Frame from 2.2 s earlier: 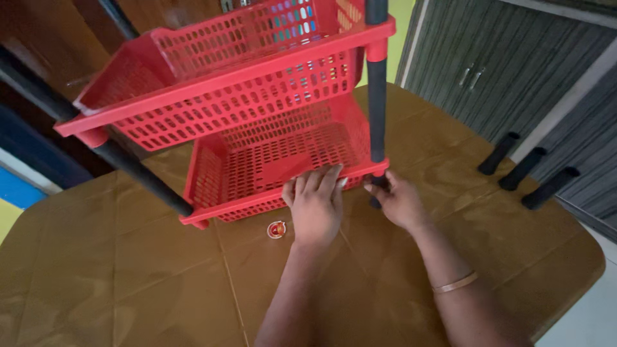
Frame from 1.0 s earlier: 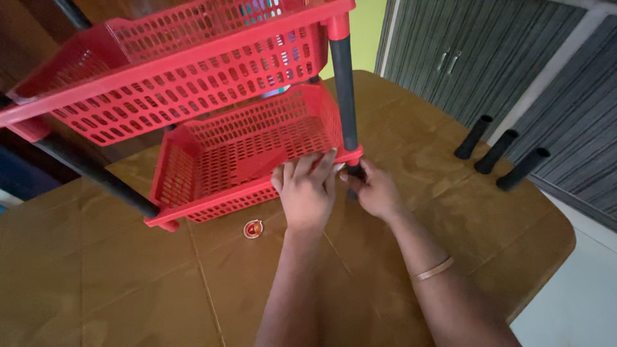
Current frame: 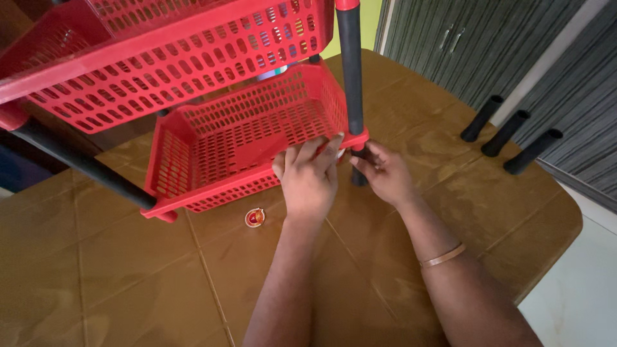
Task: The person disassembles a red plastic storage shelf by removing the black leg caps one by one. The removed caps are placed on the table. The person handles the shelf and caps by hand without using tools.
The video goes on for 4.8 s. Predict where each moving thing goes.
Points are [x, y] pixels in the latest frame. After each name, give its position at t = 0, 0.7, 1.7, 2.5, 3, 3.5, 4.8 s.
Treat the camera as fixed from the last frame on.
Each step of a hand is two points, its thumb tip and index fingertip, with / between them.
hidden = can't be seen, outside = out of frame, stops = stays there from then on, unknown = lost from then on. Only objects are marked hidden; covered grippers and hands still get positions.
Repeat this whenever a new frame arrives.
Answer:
red plastic storage shelf: [229, 93] [224, 92] [226, 89] [222, 96] [221, 94] [214, 89] [214, 88]
left hand: [327, 158]/[338, 136] [327, 155]/[335, 138] [326, 159]/[332, 140] [325, 157]/[333, 141] [324, 156]/[331, 139] [320, 153]/[325, 134] [322, 152]/[332, 135]

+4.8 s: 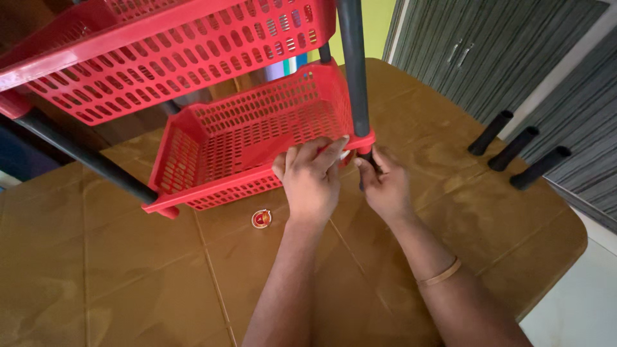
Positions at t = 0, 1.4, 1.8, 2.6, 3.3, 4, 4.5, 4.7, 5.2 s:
red plastic storage shelf: [231, 89] [239, 80] [239, 83] [239, 86] [240, 95] [239, 108] stops
black leg cap: [365, 171] [359, 185] [361, 182] [362, 179] [362, 177] [364, 172] [366, 169] stops
left hand: [333, 157]/[344, 141] [331, 158]/[340, 143] [330, 158]/[340, 144] [341, 161]/[335, 140] [323, 165]/[315, 150] stops
right hand: [358, 159]/[358, 157] [354, 162]/[349, 160] [355, 161]/[352, 163] [356, 160]/[352, 156] [358, 162]/[354, 158] [357, 160]/[354, 144] [360, 157]/[359, 148] [361, 156]/[364, 148] [361, 155]/[364, 146]

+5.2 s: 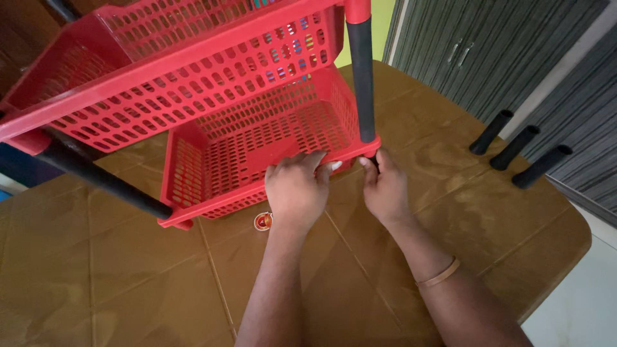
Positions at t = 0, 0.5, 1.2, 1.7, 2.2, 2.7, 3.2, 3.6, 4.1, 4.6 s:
red plastic storage shelf: [241, 110] [244, 113] [240, 99] [239, 99] [240, 97] [240, 98] [236, 102] [233, 100] [245, 94] [248, 95]
black leg cap: [371, 168] [371, 170] [369, 176] [372, 168] [372, 169] [372, 170] [370, 168] [371, 167] [366, 187] [368, 185]
right hand: [365, 158]/[367, 148] [363, 161]/[366, 147] [363, 164]/[361, 162] [363, 161]/[363, 152] [366, 186]/[365, 172] [365, 191]/[363, 180] [364, 187]/[364, 177] [363, 186]/[364, 176] [363, 180]/[361, 165] [364, 172]/[359, 158]

